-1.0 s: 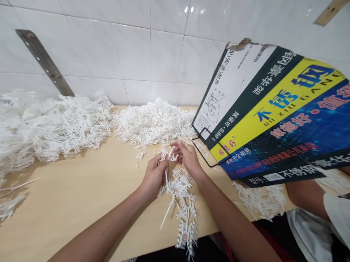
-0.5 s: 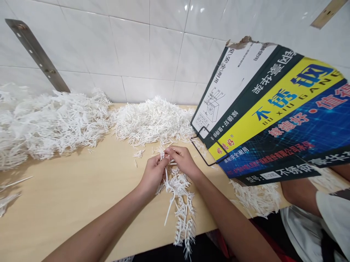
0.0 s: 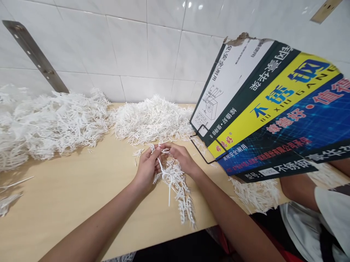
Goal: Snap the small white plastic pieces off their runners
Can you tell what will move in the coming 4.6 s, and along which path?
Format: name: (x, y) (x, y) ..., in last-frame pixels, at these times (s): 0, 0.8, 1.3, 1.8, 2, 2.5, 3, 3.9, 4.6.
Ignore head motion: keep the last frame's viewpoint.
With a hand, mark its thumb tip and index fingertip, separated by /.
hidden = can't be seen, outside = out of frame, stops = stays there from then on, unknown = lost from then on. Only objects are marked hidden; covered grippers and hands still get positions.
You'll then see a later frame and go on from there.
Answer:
white plastic branched runner: (166, 170) (165, 178) (172, 176) (171, 172) (172, 172) (174, 175) (171, 170) (176, 190) (169, 170)
left hand: (164, 146)/(162, 150) (165, 149)/(164, 154) (173, 156)/(169, 165) (174, 155)/(160, 166) (175, 156)/(161, 167) (176, 161)/(171, 168) (170, 156)/(164, 164) (178, 174)/(174, 179) (167, 155)/(165, 159)
right hand: (167, 147)/(159, 146) (184, 134)/(178, 144) (170, 149)/(163, 141) (171, 146)/(173, 151) (166, 156)/(160, 145) (176, 141)/(171, 152) (171, 150)/(163, 149) (176, 139)/(175, 144) (174, 146)/(170, 153)

